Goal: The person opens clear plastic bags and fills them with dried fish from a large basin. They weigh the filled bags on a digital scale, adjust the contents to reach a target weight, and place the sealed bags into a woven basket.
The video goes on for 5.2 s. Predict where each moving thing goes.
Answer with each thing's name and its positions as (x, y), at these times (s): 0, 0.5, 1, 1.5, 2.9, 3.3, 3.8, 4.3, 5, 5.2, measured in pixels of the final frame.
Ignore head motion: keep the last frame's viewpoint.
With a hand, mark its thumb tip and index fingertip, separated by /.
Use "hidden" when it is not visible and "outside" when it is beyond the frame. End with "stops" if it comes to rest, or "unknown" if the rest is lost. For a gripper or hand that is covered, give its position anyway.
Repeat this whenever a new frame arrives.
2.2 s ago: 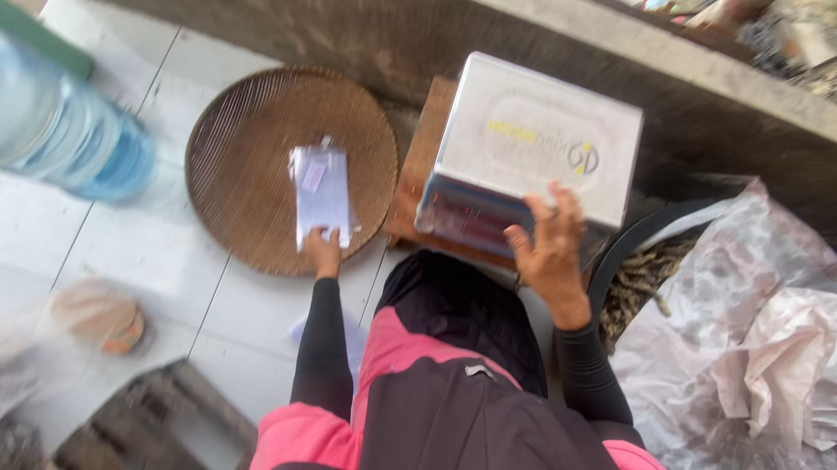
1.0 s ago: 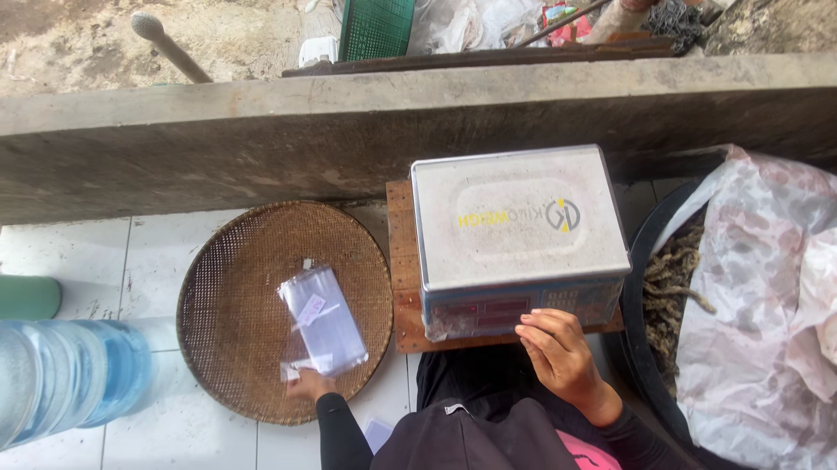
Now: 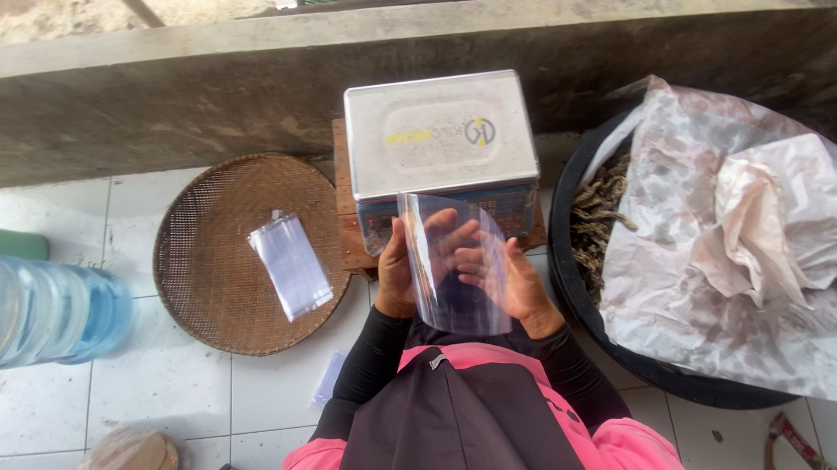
clear plastic bag: (455, 265) (532, 259) (532, 271) (535, 274) (560, 307) (566, 303) stops
small pink printed label: (428, 253) (569, 253) (570, 251) (564, 259) (507, 293) hidden hidden hidden hidden hidden
left hand: (393, 217)/(453, 212) (456, 245)/(465, 249) (481, 267)/(478, 270) (490, 259)/(493, 262) (515, 257)/(543, 267) (536, 272)/(541, 273) (539, 278)/(543, 279) (540, 278)/(537, 280) (528, 268)/(537, 275) (530, 273)/(536, 280)
right hand: (516, 244)/(478, 238) (609, 253)/(607, 252) (583, 268)/(614, 234) (592, 261)/(594, 261) (568, 259)/(571, 252) (574, 264)/(578, 258) (573, 267)/(577, 261) (569, 267)/(573, 260) stops

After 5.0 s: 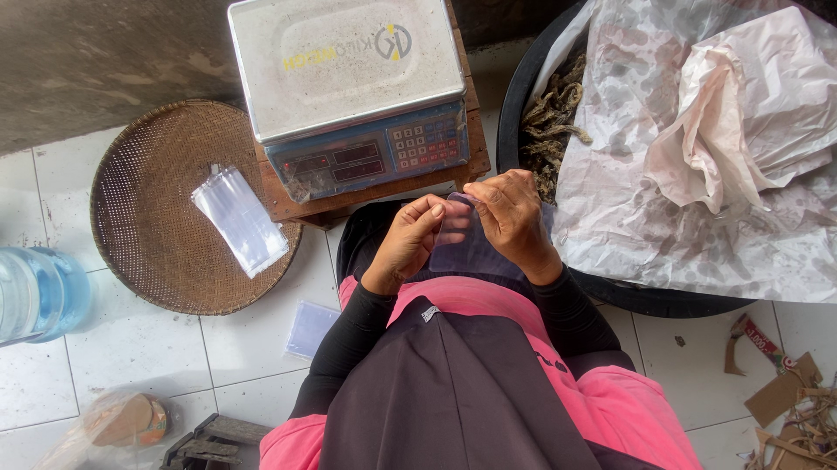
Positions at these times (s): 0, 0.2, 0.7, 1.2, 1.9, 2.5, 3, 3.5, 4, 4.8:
clear plastic bag: (476, 238) (478, 236) (472, 217) (508, 203) (518, 148) (526, 176) (497, 167) (507, 163) (549, 153) (548, 73)
large oil-spotted paper sheet: (689, 150) (689, 150) (689, 150) (689, 150) (689, 150) (689, 150) (735, 153) (730, 158) (759, 150) (784, 107)
crumpled pinkish-white paper: (735, 108) (735, 108) (735, 108) (735, 108) (735, 108) (772, 107) (760, 143) stops
left hand: (438, 204)/(450, 210) (441, 208)/(449, 215) (448, 219)/(448, 211) (469, 216)/(460, 214) (524, 220)/(525, 212) (496, 214)/(491, 214) (480, 207)/(472, 208) (485, 204)/(478, 205) (519, 141)/(550, 115) (582, 115)/(617, 79)
right hand: (469, 195)/(470, 187) (468, 195)/(468, 185) (464, 204)/(462, 196) (449, 261)/(448, 253) (563, 256)/(556, 200) (694, 171)/(711, 147) (617, 287)/(650, 246) (619, 238)/(614, 243) (683, 235)/(677, 231) (723, 255)/(736, 249)

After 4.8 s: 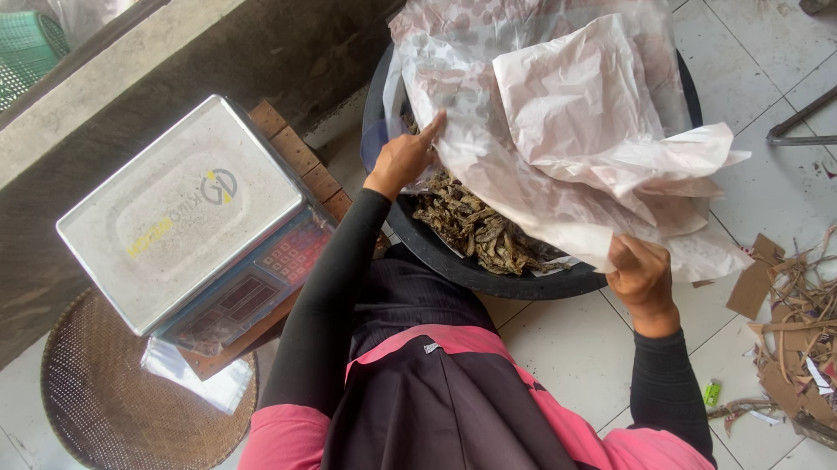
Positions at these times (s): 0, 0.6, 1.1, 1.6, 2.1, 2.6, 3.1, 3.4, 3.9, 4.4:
clear plastic bag: (381, 141) (374, 115) (367, 92) (367, 77) (364, 71) (363, 71) (361, 90) (399, 93) (417, 201) (494, 229)
large oil-spotted paper sheet: (549, 137) (549, 111) (545, 104) (552, 86) (544, 83) (553, 62) (552, 76) (556, 83) (574, 119) (574, 119)
left hand: (432, 157)/(441, 116) (433, 105)/(432, 104) (427, 80)/(420, 85) (427, 78)/(417, 80) (424, 56)/(418, 56) (424, 47)/(422, 52) (418, 50)/(414, 43) (400, 60)/(393, 59) (457, 212)/(450, 206) (493, 287)/(490, 286)
right hand: (602, 240)/(607, 233) (637, 238)/(642, 216) (663, 172)/(666, 168) (629, 150)/(688, 74) (637, 80)/(651, 82) (596, 82)/(614, 47) (556, 104)/(587, 67) (571, 94)/(605, 54) (473, 243)/(465, 234) (499, 273)/(505, 237)

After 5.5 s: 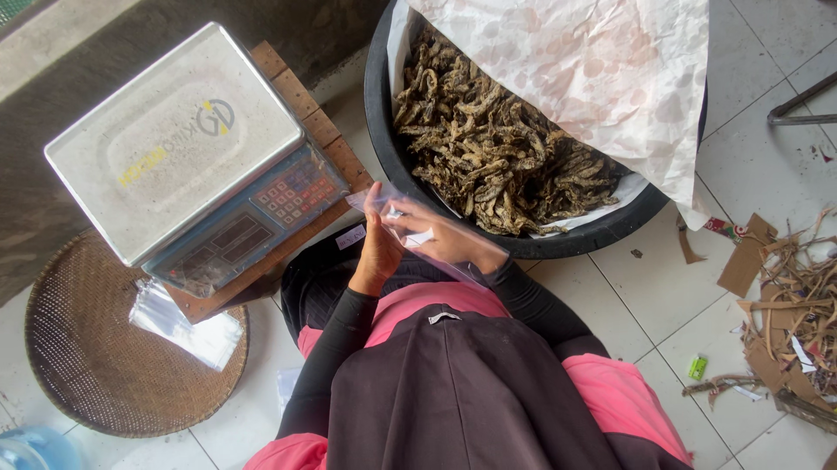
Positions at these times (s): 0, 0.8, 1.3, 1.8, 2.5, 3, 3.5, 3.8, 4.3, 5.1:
clear plastic bag: (425, 235) (450, 219) (421, 204) (405, 232) (385, 227) (393, 211) (391, 215) (393, 216) (413, 197) (402, 239)
dried fish piece: hidden hidden hidden hidden (500, 160) (511, 147) (497, 123) (501, 121) (486, 203) (398, 237)
left hand: (372, 214)/(376, 184) (410, 196)/(393, 176) (368, 169)/(370, 171) (342, 201)/(383, 181) (315, 208)/(358, 184) (324, 202)/(362, 182) (322, 207)/(359, 186) (323, 208)/(360, 186) (344, 196)/(367, 180) (329, 208)/(364, 181)
right hand: (407, 248)/(383, 217) (428, 241)/(412, 219) (480, 250)/(462, 231) (549, 173)/(543, 159) (495, 163)/(505, 158) (526, 135)/(530, 128) (484, 138)/(496, 124) (495, 147)/(497, 123) (516, 219)/(510, 202) (539, 138)/(535, 132)

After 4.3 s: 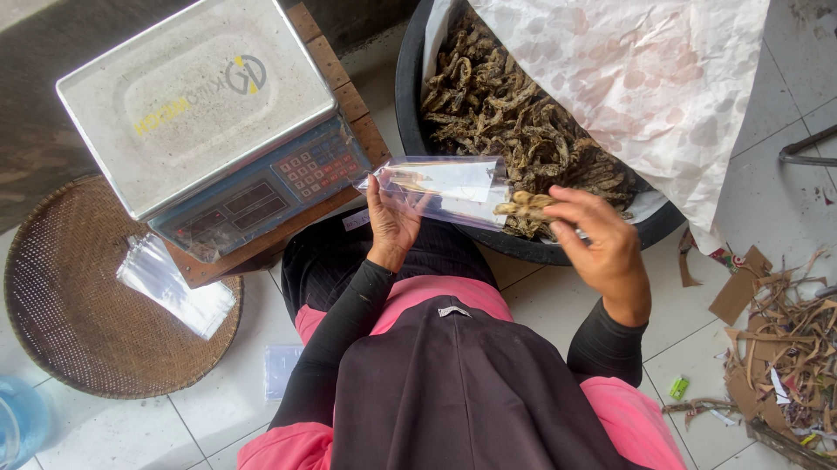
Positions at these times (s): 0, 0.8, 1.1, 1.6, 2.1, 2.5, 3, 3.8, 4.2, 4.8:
clear plastic bag: (438, 191) (423, 230) (420, 225) (451, 182) (482, 200) (470, 211) (463, 236) (471, 234) (449, 240) (444, 233)
dried fish piece: (526, 206) (419, 228) (424, 230) (449, 182) (458, 198) (447, 202) (437, 234) (425, 245) (413, 245) (405, 242)
dried fish piece: hidden hidden (564, 151) (579, 170) (513, 214) (475, 202) (427, 203) (424, 214) (415, 223) (405, 223)
left hand: (371, 178)/(393, 166) (356, 187)/(393, 166) (352, 185)/(389, 164) (374, 152)/(396, 126) (369, 158)/(431, 149) (393, 216)/(395, 144) (408, 199)/(419, 204) (404, 199)/(423, 204) (397, 205)/(409, 213) (389, 206)/(408, 202)
right hand: (553, 226)/(552, 209) (578, 151)/(574, 145) (549, 156)/(566, 146) (593, 196)/(590, 189) (518, 225)/(516, 196) (494, 250)/(480, 206) (481, 267)/(455, 228) (459, 247)/(442, 224) (436, 256)/(417, 203) (433, 255)/(413, 209)

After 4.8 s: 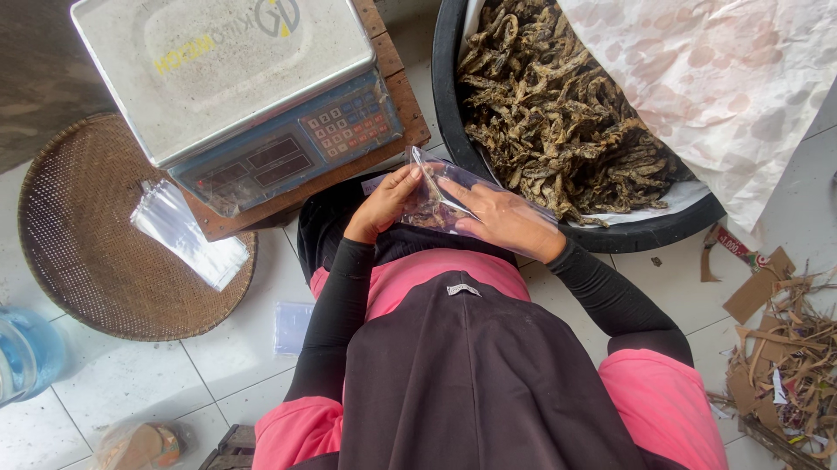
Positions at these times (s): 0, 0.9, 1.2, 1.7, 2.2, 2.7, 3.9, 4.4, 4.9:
clear plastic bag: (473, 205) (468, 203) (472, 200) (478, 196) (477, 169) (461, 166) (408, 168) (425, 163) (431, 177)
dried fish piece: (432, 211) (436, 218) (437, 223) (439, 221) (437, 190) (445, 188) (396, 199) (408, 196) (420, 202)
dried fish piece: hidden hidden hidden hidden hidden hidden (505, 136) (577, 138) (440, 180)
left hand: (417, 172)/(437, 170) (422, 169)/(424, 168) (424, 171)/(413, 170) (416, 175)/(419, 167) (397, 154)/(414, 157) (395, 151)/(425, 149) (353, 175)/(373, 171) (361, 169)/(375, 169) (383, 179)/(393, 167)
right hand: (461, 227)/(445, 177) (457, 216)/(455, 190) (460, 217)/(452, 192) (470, 214)/(448, 185) (474, 186)/(431, 164) (502, 181)/(471, 147) (490, 159)/(490, 139) (610, 160)/(614, 139) (472, 180)/(458, 160)

